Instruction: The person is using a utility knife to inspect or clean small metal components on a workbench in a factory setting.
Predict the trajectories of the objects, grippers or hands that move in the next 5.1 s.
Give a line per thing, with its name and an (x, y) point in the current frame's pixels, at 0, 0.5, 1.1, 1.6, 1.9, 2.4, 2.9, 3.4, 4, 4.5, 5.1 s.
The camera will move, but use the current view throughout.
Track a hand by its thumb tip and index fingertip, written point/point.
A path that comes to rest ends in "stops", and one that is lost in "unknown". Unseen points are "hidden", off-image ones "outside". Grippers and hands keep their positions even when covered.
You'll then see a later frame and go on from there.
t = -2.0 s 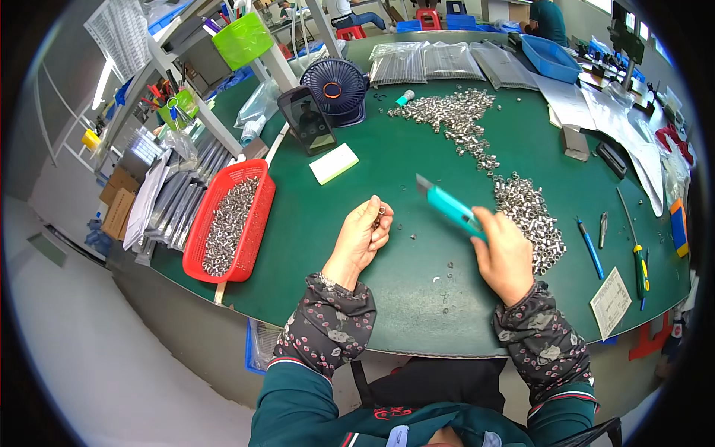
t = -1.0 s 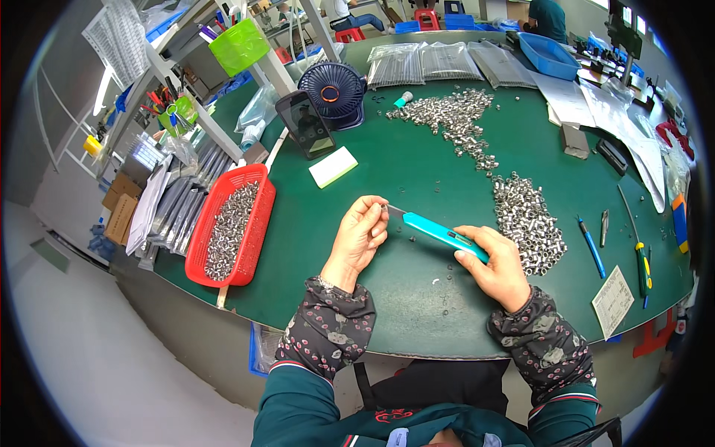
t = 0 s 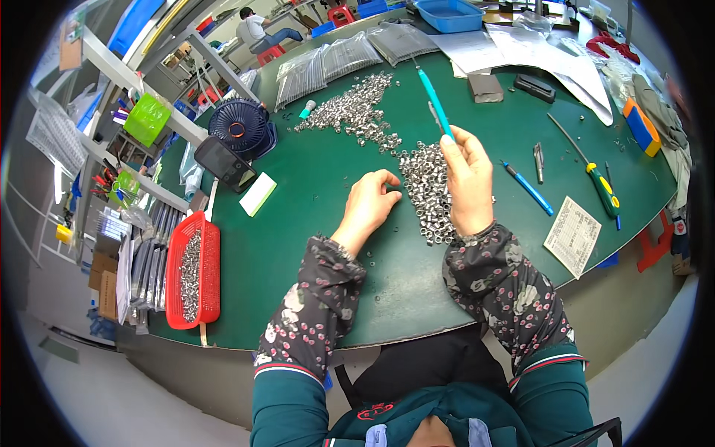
teal utility knife: (437, 110) (427, 109) (408, 120) (357, 227) (357, 231) (355, 230) (354, 230) (352, 231) (366, 211) (359, 227) (359, 230)
left hand: (399, 196)/(395, 186) (393, 188)/(386, 182) (351, 175)/(350, 176) (288, 221)/(295, 218) (294, 219)/(302, 218) (297, 219)/(305, 223) (295, 218)/(305, 226) (295, 216)/(304, 231) (288, 216)/(301, 230) (296, 221)/(302, 213) (297, 221)/(307, 220)
right hand: (446, 139)/(443, 131) (436, 142)/(436, 132) (426, 148)/(425, 139) (376, 237)/(375, 221) (376, 240)/(375, 226) (376, 240)/(374, 221) (379, 241)/(374, 220) (379, 241)/(372, 220) (389, 228)/(385, 205) (379, 238)/(376, 218) (378, 240)/(376, 223)

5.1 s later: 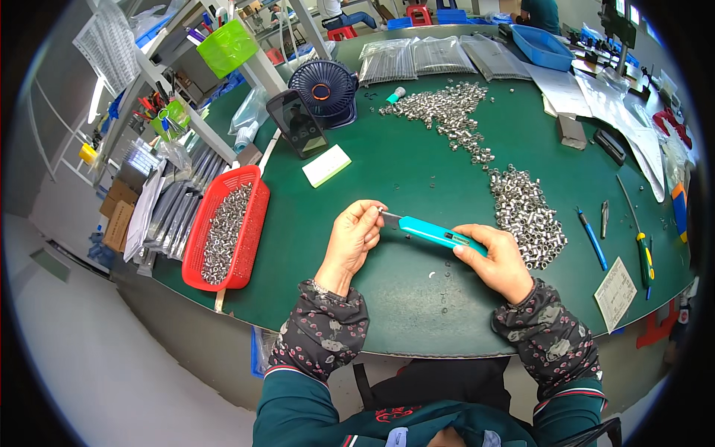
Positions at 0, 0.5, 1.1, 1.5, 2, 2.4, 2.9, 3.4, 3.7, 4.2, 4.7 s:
teal utility knife: (439, 236) (438, 233) (436, 237) (438, 238) (442, 227) (438, 235) (438, 237) (459, 216) (520, 152) (541, 149) (502, 162)
handful of small metal rings: (381, 210) (379, 208) (377, 206) (382, 211) (376, 206) (377, 206) (382, 212) (366, 208) (378, 223) (402, 212) (427, 201)
left hand: (373, 208)/(383, 209) (369, 204)/(378, 207) (369, 204)/(376, 204) (376, 206)/(382, 208) (369, 204)/(379, 201) (372, 207)/(375, 202) (378, 211)/(382, 207) (360, 203)/(369, 203) (379, 200)/(382, 207) (477, 189)/(474, 177) (421, 198)/(425, 194)
right hand: (457, 251)/(456, 233) (458, 251)/(461, 231) (453, 253)/(455, 237) (453, 253)/(455, 236) (458, 247)/(464, 226) (455, 252)/(455, 236) (455, 253)/(460, 231) (477, 237)/(474, 213) (523, 188)/(534, 166) (541, 177)/(546, 162) (508, 192)/(514, 172)

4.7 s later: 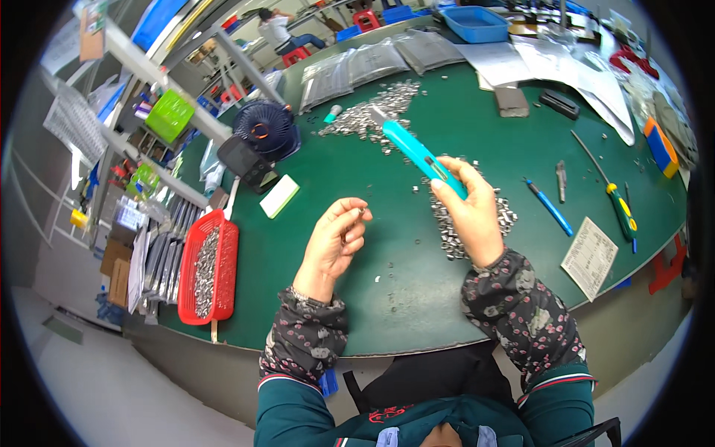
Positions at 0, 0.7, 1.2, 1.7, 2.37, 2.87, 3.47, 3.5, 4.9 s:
teal utility knife: (422, 158) (387, 236) (385, 237) (384, 237) (388, 224) (385, 235) (391, 214) stops
handful of small metal rings: (363, 211) (332, 224) (334, 230) (333, 232) (331, 225) stops
left hand: (356, 210)/(360, 205) (323, 221)/(331, 219) (324, 222)/(333, 228) (324, 219)/(334, 232) (322, 220)/(334, 223) (322, 220)/(330, 220) (323, 219)/(334, 229) (323, 219)/(334, 228) (324, 222)/(331, 221)
right hand: (434, 185)/(439, 163) (404, 250)/(404, 231) (405, 249)/(403, 229) (407, 247)/(404, 226) (411, 240)/(409, 216) (406, 248)/(404, 225) (410, 237)/(408, 212) (412, 232)/(411, 208) (414, 233)/(413, 208)

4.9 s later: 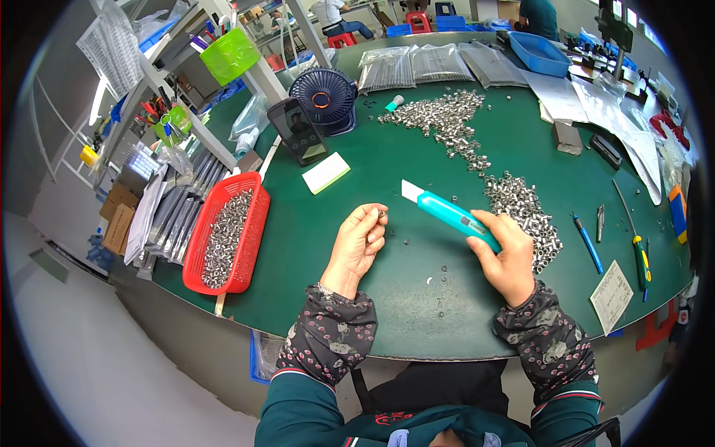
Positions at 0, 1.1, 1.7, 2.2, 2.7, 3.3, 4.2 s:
teal utility knife: (456, 218) (501, 170) (440, 229) (442, 239) stops
left hand: (374, 210)/(382, 211) (442, 203)/(436, 194) (376, 210)/(382, 214) (369, 205)/(378, 209) (376, 210)/(385, 214) (376, 210)/(385, 220) (369, 206)/(380, 209)
right hand: (473, 240)/(478, 216) (507, 196)/(509, 182) (457, 249)/(458, 228) (458, 256)/(458, 239) (456, 258)/(455, 244) (463, 258)/(461, 234) (457, 257)/(458, 236)

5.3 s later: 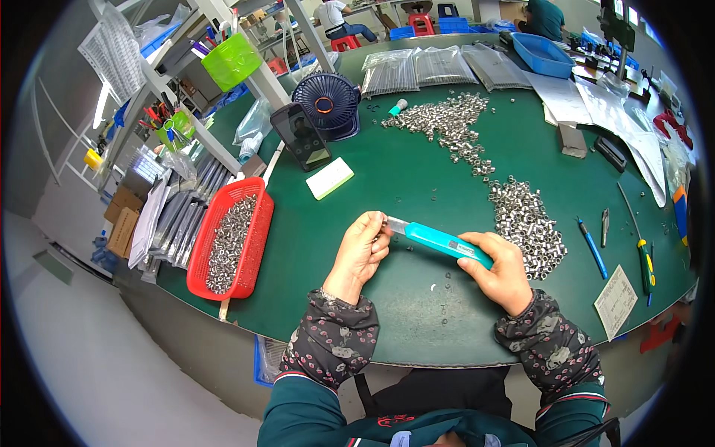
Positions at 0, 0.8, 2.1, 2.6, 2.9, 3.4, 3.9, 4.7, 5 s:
teal utility knife: (446, 244) (445, 247) (445, 245) (441, 248) (502, 172) (561, 166) (557, 170) (500, 184) (453, 230)
handful of small metal rings: (384, 220) (386, 226) (385, 226) (379, 232) (367, 228) hidden hidden (408, 226) (383, 222)
left hand: (375, 212)/(384, 222) (377, 214)/(389, 226) (378, 214)/(388, 226) (375, 211)/(381, 234) (363, 208)/(370, 225) (482, 236)/(484, 224) (482, 231)/(482, 222) (410, 216)/(412, 215) (381, 219)/(384, 215)
right hand: (463, 262)/(465, 240) (461, 265)/(463, 243) (463, 262)/(464, 240) (462, 268)/(463, 244) (514, 208)/(514, 194) (558, 182)/(540, 182) (560, 185)/(538, 184) (501, 214)/(512, 184) (465, 254)/(462, 226)

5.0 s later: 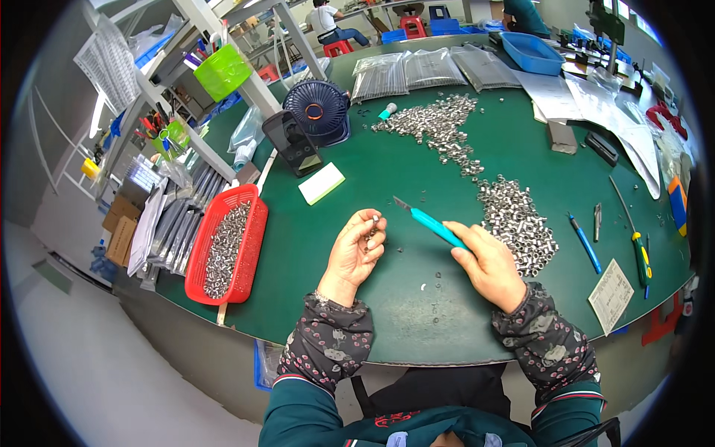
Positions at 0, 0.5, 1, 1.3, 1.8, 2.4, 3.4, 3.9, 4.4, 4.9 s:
teal utility knife: (441, 230) (434, 248) (434, 248) (433, 247) (434, 244) (434, 244) (431, 250) (433, 249) stops
handful of small metal rings: (373, 225) (385, 223) (386, 225) (385, 227) (386, 229) (385, 230) (381, 233) (382, 239) (378, 239) (384, 224)
left hand: (371, 221)/(374, 217) (377, 224)/(383, 215) (379, 224)/(384, 219) (378, 224)/(385, 221) (380, 221)/(388, 224) (378, 220)/(385, 228) (373, 216)/(381, 236) (380, 225)/(377, 244) (381, 223)/(381, 243) (375, 222)/(378, 218)
right hand: (454, 253)/(450, 226) (449, 267)/(438, 237) (450, 266)/(437, 240) (451, 264)/(439, 237) (453, 262)/(441, 235) (457, 260)/(441, 234) (452, 267)/(439, 240) (458, 262)/(441, 238) (471, 249)/(444, 232) (455, 261)/(443, 235)

